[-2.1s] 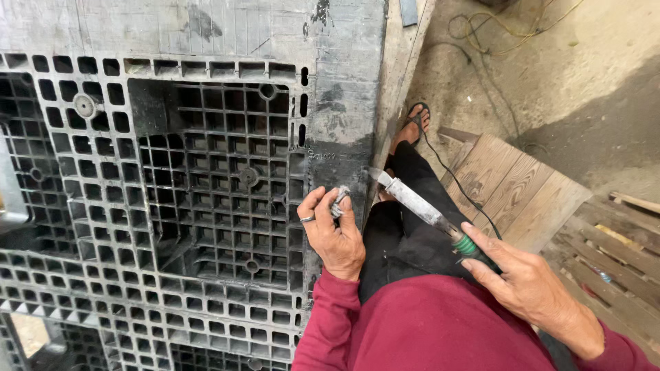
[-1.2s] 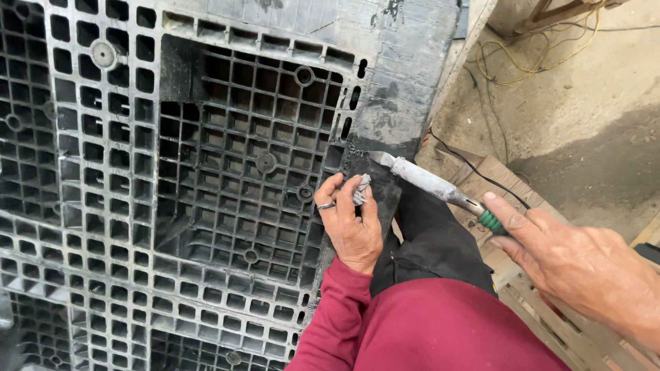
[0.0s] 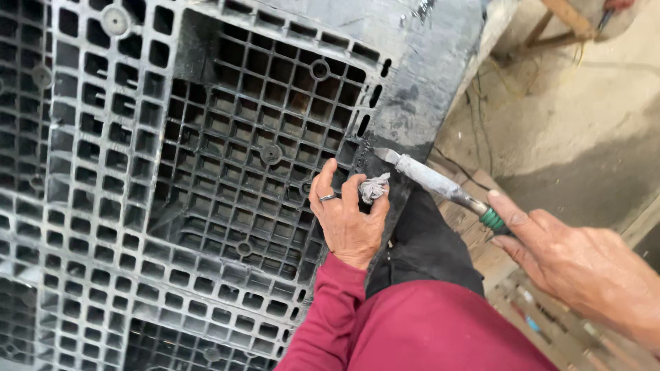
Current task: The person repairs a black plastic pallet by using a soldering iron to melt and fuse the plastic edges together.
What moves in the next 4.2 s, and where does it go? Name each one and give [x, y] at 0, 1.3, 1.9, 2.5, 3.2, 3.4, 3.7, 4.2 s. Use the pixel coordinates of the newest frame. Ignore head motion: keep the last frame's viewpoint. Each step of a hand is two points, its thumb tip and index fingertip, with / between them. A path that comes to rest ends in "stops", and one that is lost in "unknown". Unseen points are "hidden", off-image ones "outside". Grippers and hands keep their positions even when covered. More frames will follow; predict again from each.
soldering iron with green handle: [459, 196] [463, 184] [455, 179] [458, 183] [462, 188] [464, 188] [466, 189] [472, 193]
left hand: [383, 189]/[363, 178] [390, 193]/[356, 186] [388, 195]/[354, 183] [386, 193]/[351, 179] stops
right hand: [502, 251]/[495, 191] [529, 238]/[504, 177] [517, 238]/[496, 171] [524, 243]/[502, 176] [523, 250]/[511, 185] [527, 254]/[515, 187] [530, 254]/[518, 189] [534, 259]/[522, 193]

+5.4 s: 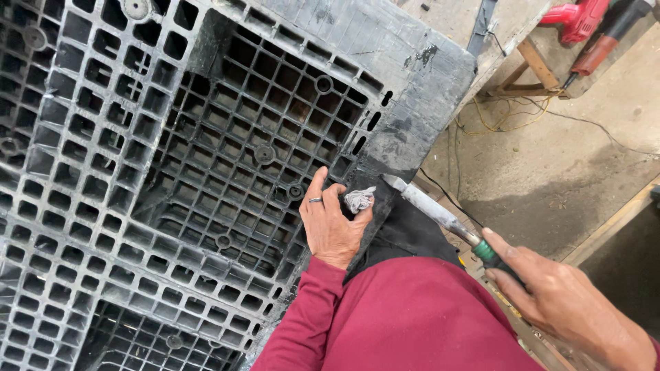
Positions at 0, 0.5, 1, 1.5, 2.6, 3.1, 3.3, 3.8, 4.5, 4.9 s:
soldering iron with green handle: [454, 225] [441, 231] [438, 224] [436, 210] [421, 194] [418, 193] [418, 193] [419, 190] [426, 191] [430, 193]
right hand: [490, 278]/[485, 225] [473, 286]/[469, 232] [468, 277]/[467, 222] [474, 262]/[468, 207] [457, 245]/[448, 187] [452, 242]/[446, 188] [453, 242]/[445, 188] [455, 242]/[447, 186] [467, 244]/[456, 187] [478, 246]/[461, 188]

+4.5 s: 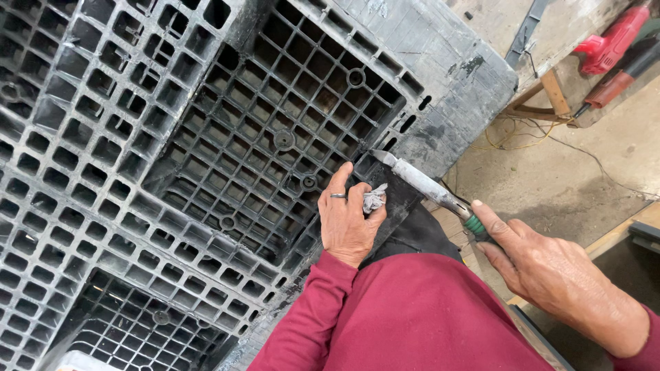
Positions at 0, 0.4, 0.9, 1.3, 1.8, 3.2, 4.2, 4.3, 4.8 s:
soldering iron with green handle: [447, 199] [451, 201] [446, 200] [443, 195] [462, 217] [495, 157] [455, 199] [453, 192] [459, 193]
crumpled gray rag: [373, 199] [374, 199] [374, 199] [373, 198] [371, 198] [368, 195] [384, 215] [387, 213] [384, 204]
left hand: [380, 205]/[367, 190] [381, 203]/[367, 189] [381, 202]/[366, 189] [380, 203]/[365, 187] [380, 198]/[350, 167] [371, 205]/[360, 186] [389, 220]/[380, 205] [393, 217]/[383, 202] [402, 212]/[371, 198]
right hand: [483, 255]/[478, 199] [492, 259]/[482, 200] [483, 256]/[477, 195] [478, 239]/[471, 202] [511, 253]/[485, 247] [538, 200]/[507, 189] [507, 241]/[492, 200] [503, 233]/[488, 190] [508, 234]/[489, 183]

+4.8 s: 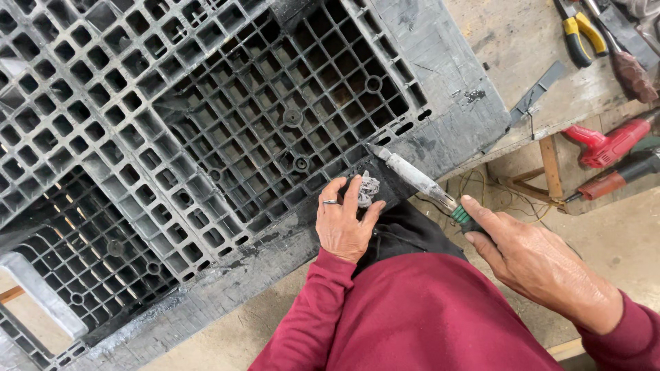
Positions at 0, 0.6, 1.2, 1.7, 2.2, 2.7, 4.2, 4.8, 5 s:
soldering iron with green handle: [437, 194] [443, 192] [434, 201] [415, 212] [387, 230] stops
crumpled gray rag: [367, 189] [366, 190] [365, 189] [357, 179] [351, 175] [348, 176] [342, 173] stops
left hand: [380, 203]/[357, 178] [376, 201]/[357, 179] [376, 201]/[357, 180] [358, 187]/[355, 174] [353, 183]/[350, 166] [352, 184]/[349, 167] [347, 182]/[344, 164] stops
right hand: [469, 241]/[466, 192] [474, 245]/[472, 195] [467, 248]/[463, 201] [436, 272]/[443, 222] [383, 295]/[410, 250] [384, 291]/[413, 246] [393, 291]/[417, 245] stops

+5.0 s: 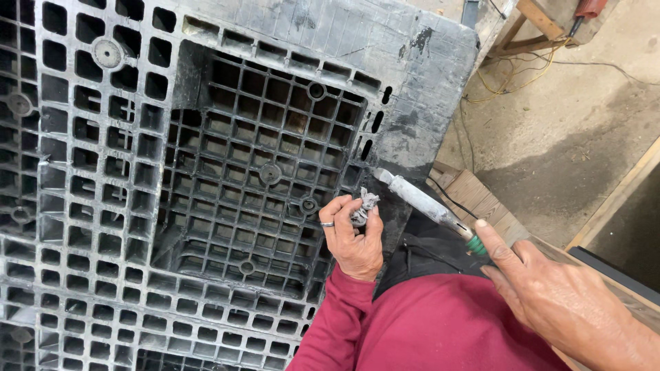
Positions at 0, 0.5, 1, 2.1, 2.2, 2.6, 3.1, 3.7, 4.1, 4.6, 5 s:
soldering iron with green handle: [450, 220] [447, 219] [447, 212] [458, 144] [461, 138] [466, 144] [472, 130] [474, 127] [497, 124] [494, 143] [494, 150]
crumpled gray rag: [364, 207] [357, 209] [348, 207] [375, 228] [376, 228] [377, 224] [384, 222] [397, 205] stops
left hand: [375, 208]/[360, 202] [368, 210]/[352, 203] [359, 205]/[342, 201] [381, 225]/[367, 231] [383, 225]/[369, 230] [383, 221]/[369, 228] [391, 220]/[376, 225] [406, 205]/[391, 206] [401, 207]/[386, 211] stops
right hand: [492, 282]/[487, 220] [493, 275]/[479, 213] [500, 267]/[482, 207] [543, 130]/[467, 111] [548, 126]/[474, 103] [555, 138]/[477, 113] [567, 123]/[483, 97] [570, 116]/[486, 90] [602, 120]/[519, 93] [588, 150]/[516, 112] [580, 167]/[515, 121]

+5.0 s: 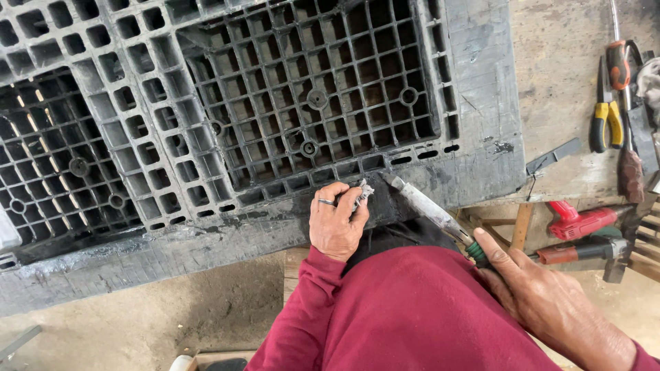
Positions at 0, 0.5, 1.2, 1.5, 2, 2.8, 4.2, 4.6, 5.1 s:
soldering iron with green handle: [452, 228] [454, 223] [458, 211] [458, 203] [457, 202] [460, 205] [411, 217] [386, 221] [390, 216]
crumpled gray rag: [363, 194] [361, 192] [356, 193] [357, 192] [357, 192] [354, 194] [370, 138] stops
left hand: [363, 201]/[358, 190] [362, 199]/[357, 188] [358, 199]/[352, 188] [360, 199]/[354, 189] [358, 199]/[352, 189] [356, 201]/[351, 190] [368, 145]/[376, 133] stops
right hand: [480, 281]/[480, 224] [480, 278]/[482, 224] [504, 262]/[487, 208] [516, 252]/[495, 200] [508, 244]/[480, 188] [511, 246]/[486, 196] [408, 273]/[429, 236] [379, 277]/[404, 240] [375, 268]/[404, 234]

